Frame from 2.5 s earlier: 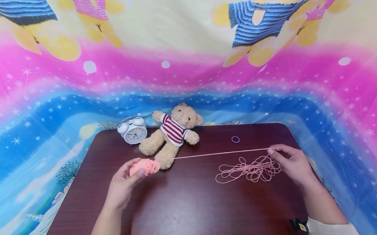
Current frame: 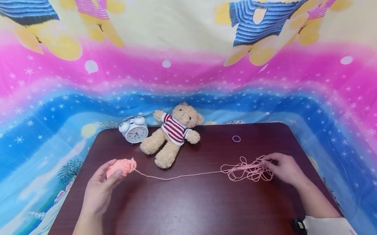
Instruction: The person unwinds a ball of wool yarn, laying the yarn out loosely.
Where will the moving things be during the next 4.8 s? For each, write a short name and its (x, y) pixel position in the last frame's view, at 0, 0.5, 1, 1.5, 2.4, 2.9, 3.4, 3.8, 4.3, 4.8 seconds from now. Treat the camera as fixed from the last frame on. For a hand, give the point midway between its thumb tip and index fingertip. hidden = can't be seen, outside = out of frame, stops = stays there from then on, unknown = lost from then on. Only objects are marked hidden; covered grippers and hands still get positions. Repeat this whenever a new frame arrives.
ball of pink wool yarn: (122, 167) (133, 166) (146, 164) (157, 165) (170, 165) (165, 165) (158, 164) (154, 165) (146, 166) (139, 167)
left hand: (117, 165) (128, 164) (141, 161) (153, 162) (166, 162) (160, 163) (154, 162) (149, 162) (141, 164) (135, 164)
right hand: (259, 161) (244, 164) (222, 165) (199, 172) (178, 177) (189, 171) (200, 166) (211, 165) (231, 163) (252, 159)

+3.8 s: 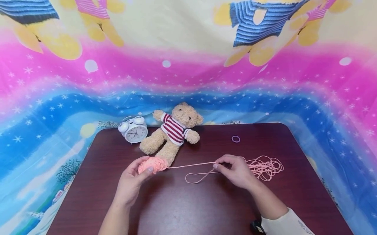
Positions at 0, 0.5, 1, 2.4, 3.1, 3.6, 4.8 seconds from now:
ball of pink wool yarn: (153, 164) (145, 166) (139, 166) (124, 169) (120, 170) (121, 170) (135, 166)
left hand: (148, 162) (141, 164) (134, 164) (118, 167) (113, 167) (115, 167) (129, 164)
right hand: (211, 165) (231, 163) (251, 159) (281, 151) (292, 148) (278, 154) (248, 161)

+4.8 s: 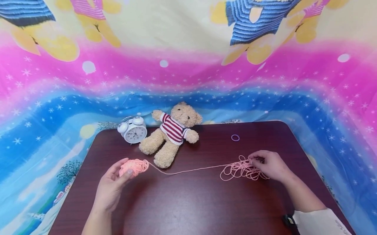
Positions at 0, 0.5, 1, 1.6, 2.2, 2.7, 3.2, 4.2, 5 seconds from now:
ball of pink wool yarn: (134, 166) (140, 165) (146, 164) (153, 164) (166, 168) (171, 168) (168, 169) (158, 167) (146, 167)
left hand: (128, 164) (134, 162) (140, 161) (147, 161) (161, 165) (166, 166) (162, 166) (151, 165) (140, 165)
right hand: (247, 159) (232, 159) (220, 160) (205, 164) (186, 171) (184, 171) (197, 165) (221, 156) (246, 150)

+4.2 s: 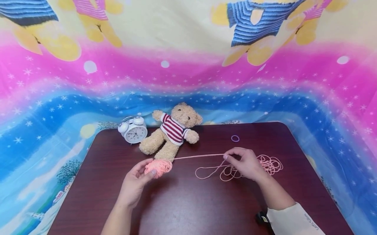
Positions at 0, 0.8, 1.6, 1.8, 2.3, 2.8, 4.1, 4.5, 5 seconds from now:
ball of pink wool yarn: (158, 167) (147, 167) (136, 168) (133, 169) (128, 169) (123, 170) (144, 168) (157, 167) (168, 168)
left hand: (151, 165) (141, 165) (129, 166) (126, 167) (120, 167) (115, 167) (137, 163) (150, 162) (163, 164)
right hand: (221, 156) (246, 151) (275, 150) (280, 149) (286, 149) (292, 149) (254, 160) (233, 161) (205, 167)

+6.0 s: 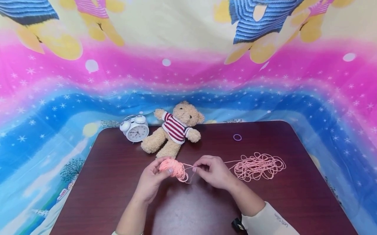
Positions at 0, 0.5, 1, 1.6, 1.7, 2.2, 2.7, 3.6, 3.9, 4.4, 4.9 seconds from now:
ball of pink wool yarn: (172, 168) (166, 166) (158, 166) (147, 165) (146, 166) (140, 166) (128, 168) (118, 169) (120, 169) (127, 167) (138, 166)
left hand: (169, 164) (161, 163) (153, 162) (143, 162) (141, 162) (134, 162) (123, 164) (113, 166) (115, 165) (123, 164) (133, 162)
right hand: (191, 169) (204, 163) (220, 162) (243, 158) (247, 158) (265, 156) (279, 155) (294, 157) (286, 159) (260, 163) (236, 163)

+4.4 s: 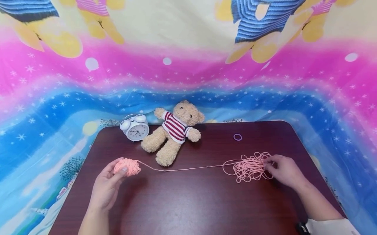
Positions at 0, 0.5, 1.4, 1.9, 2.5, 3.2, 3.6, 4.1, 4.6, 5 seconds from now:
ball of pink wool yarn: (127, 166) (138, 165) (161, 165) (168, 168) (164, 166) (156, 164) (150, 165) (142, 166) (137, 165) (131, 166)
left hand: (123, 163) (133, 161) (157, 159) (164, 163) (161, 162) (153, 161) (145, 161) (138, 161) (132, 161) (126, 161)
right hand: (261, 163) (236, 163) (195, 165) (177, 170) (181, 168) (200, 163) (213, 158) (234, 154) (255, 154) (270, 152)

